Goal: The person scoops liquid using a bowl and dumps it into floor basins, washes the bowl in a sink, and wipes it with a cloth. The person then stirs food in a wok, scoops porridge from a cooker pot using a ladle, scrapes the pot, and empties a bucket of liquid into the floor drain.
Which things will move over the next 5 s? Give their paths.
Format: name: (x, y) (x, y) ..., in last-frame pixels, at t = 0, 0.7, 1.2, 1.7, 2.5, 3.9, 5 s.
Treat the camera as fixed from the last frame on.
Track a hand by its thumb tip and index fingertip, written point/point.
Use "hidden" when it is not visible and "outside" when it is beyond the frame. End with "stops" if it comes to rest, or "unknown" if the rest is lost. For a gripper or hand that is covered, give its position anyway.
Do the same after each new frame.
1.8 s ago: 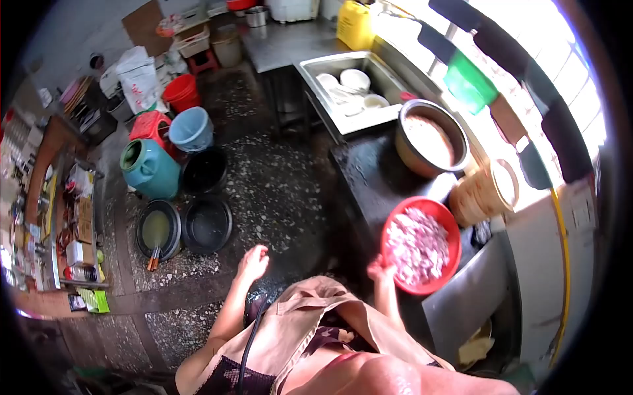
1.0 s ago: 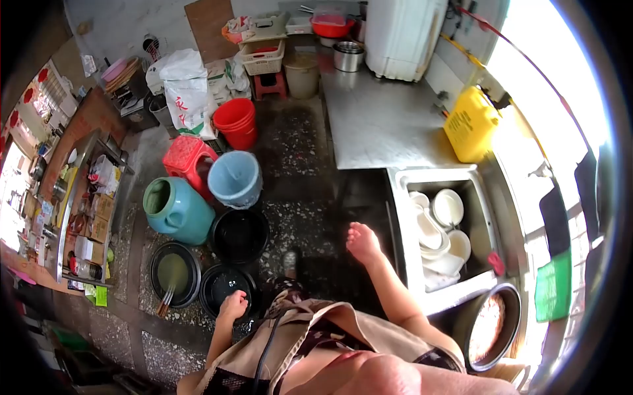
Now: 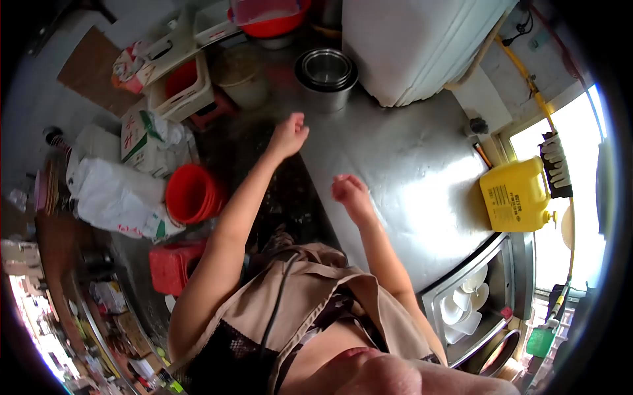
stack of nested steel pots: (325, 78) (328, 74) (336, 105) (341, 108) (347, 114) (391, 394) hidden
left hand: (307, 129)/(302, 116) (321, 74)/(326, 69) (343, 97)/(355, 96) (346, 102)/(359, 102) outside (383, 390)/(385, 391) outside
right hand: (343, 179)/(339, 179) (336, 99)/(338, 102) (354, 155)/(353, 158) (370, 163)/(370, 168) (372, 161)/(372, 168) outside outside

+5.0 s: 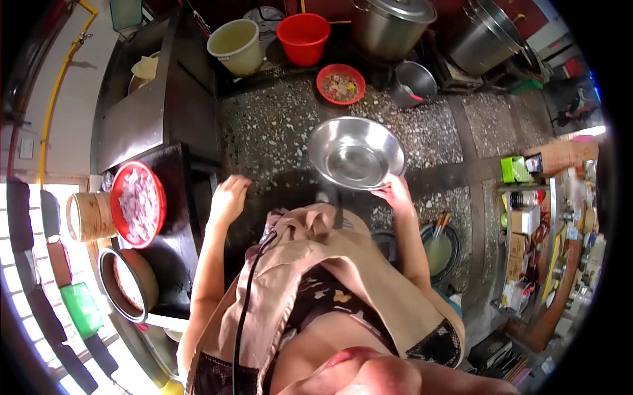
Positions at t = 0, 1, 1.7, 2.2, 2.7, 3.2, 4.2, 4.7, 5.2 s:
large steel bowl: (356, 153) (249, 21) (234, 43) (237, 44) (236, 37) (255, 23) (384, 199) (365, 241) (377, 269)
left hand: (245, 188)/(248, 185) (224, 37)/(225, 39) (217, 57)/(216, 58) (222, 59)/(221, 61) (213, 43)/(215, 45) (229, 23)/(231, 23) (397, 166)/(397, 171) (376, 216)/(376, 214) (379, 239)/(379, 240)
right hand: (385, 177)/(383, 176) (268, 5)/(273, 4) (248, 24)/(249, 26) (250, 32)/(255, 32) (252, 35)/(256, 35) (270, 32)/(273, 32) (359, 217)/(356, 221) (349, 255)/(346, 257) (381, 296)/(376, 296)

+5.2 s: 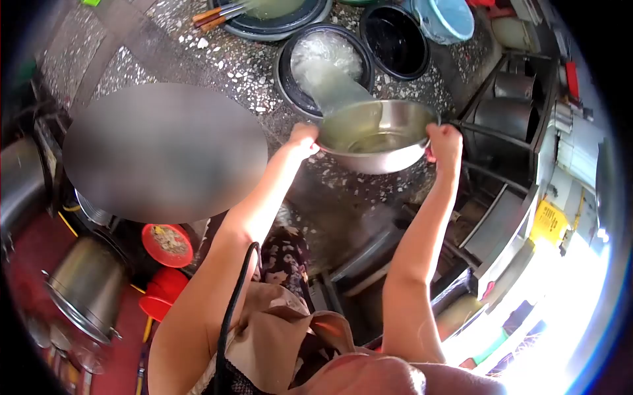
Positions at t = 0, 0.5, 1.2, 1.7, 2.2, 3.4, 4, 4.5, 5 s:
large steel bowl: (376, 135) (306, 242) (213, 356) (219, 340) (219, 323) (190, 349) (204, 267) (333, 156) (368, 146)
left hand: (315, 136)/(317, 136) (313, 248)/(311, 244) (235, 351)/(235, 347) (234, 338)/(236, 336) (236, 319)/(238, 319) (205, 363)/(205, 363) (177, 286)/(178, 284) (272, 144)/(273, 142) (315, 133)/(314, 134)
right hand: (431, 128)/(431, 137) (245, 257)/(272, 245) (203, 369)/(204, 368) (203, 343)/(205, 344) (208, 329)/(206, 327) (194, 340)/(191, 338) (253, 272)/(258, 273) (368, 194)/(372, 191) (403, 179)/(406, 179)

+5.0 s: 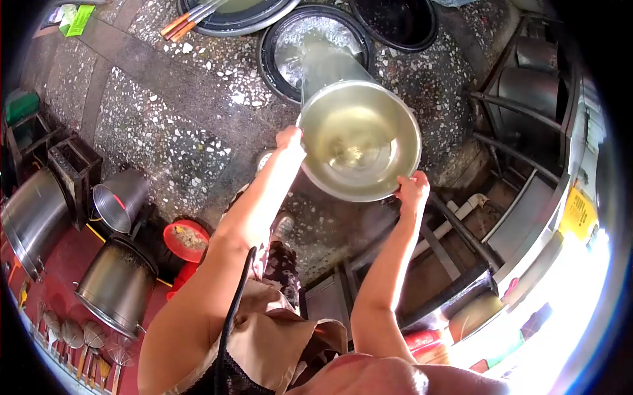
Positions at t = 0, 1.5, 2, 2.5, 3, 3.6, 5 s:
large steel bowl: (358, 141) (212, 324) (233, 351) (247, 325) (246, 317) (242, 326) (219, 294)
left hand: (300, 132)/(300, 132) (230, 326)/(229, 320) (248, 354)/(247, 351) (260, 329)/(262, 328) (256, 315)/(258, 315) (252, 331)/(251, 327) (187, 297)/(185, 286)
right hand: (401, 178)/(405, 176) (207, 343)/(206, 339) (214, 350)/(212, 348) (227, 321)/(226, 318) (234, 321)/(232, 318) (233, 325)/(232, 322) (266, 296)/(267, 289)

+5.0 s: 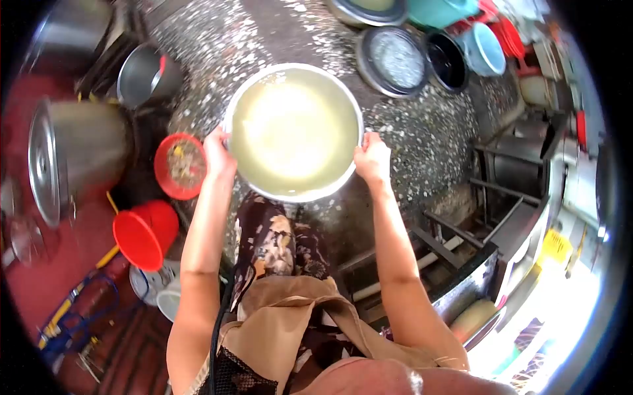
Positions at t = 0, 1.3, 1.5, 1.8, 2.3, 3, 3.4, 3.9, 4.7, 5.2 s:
large steel bowl: (294, 132) (415, 78) (423, 78) (427, 84) (436, 85) (437, 85) (446, 81) (466, 85) (509, 63) (246, 188)
left hand: (227, 131)/(237, 116) (386, 60)/(383, 59) (396, 61)/(392, 62) (393, 75)/(390, 72) (409, 72)/(405, 72) (407, 74)/(404, 73) (432, 62)/(422, 57) (424, 70)/(417, 62) (348, 279)/(345, 281) (246, 300)/(240, 296)
right hand: (361, 146)/(364, 141) (442, 96)/(444, 99) (450, 96)/(449, 97) (456, 96)/(456, 96) (461, 98)/(461, 99) (464, 96)/(463, 96) (464, 102)/(463, 103) (481, 103)/(480, 102) (515, 63)/(520, 67) (296, 182)/(291, 175)

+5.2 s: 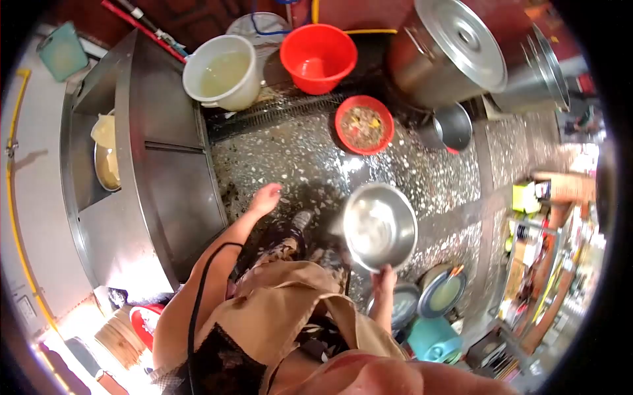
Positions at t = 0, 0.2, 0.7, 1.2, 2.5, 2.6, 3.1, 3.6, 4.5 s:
large steel bowl: (380, 227) (322, 144) (224, 59) (230, 86) (225, 60) (226, 54) (292, 63) (408, 233) (380, 357)
left hand: (277, 194)/(280, 187) (271, 116)/(273, 118) (199, 86)/(195, 85) (213, 101)/(212, 104) (198, 67)/(200, 69) (195, 58)/(199, 57) (252, 51)/(253, 48) (406, 194)/(406, 192) (400, 347)/(398, 343)
right hand: (383, 266)/(384, 261) (362, 180)/(368, 171) (243, 39)/(249, 28) (240, 58)/(245, 58) (249, 62)/(253, 61) (250, 60)/(255, 59) (315, 93)/(321, 92) (392, 269)/(395, 272) (361, 366)/(357, 366)

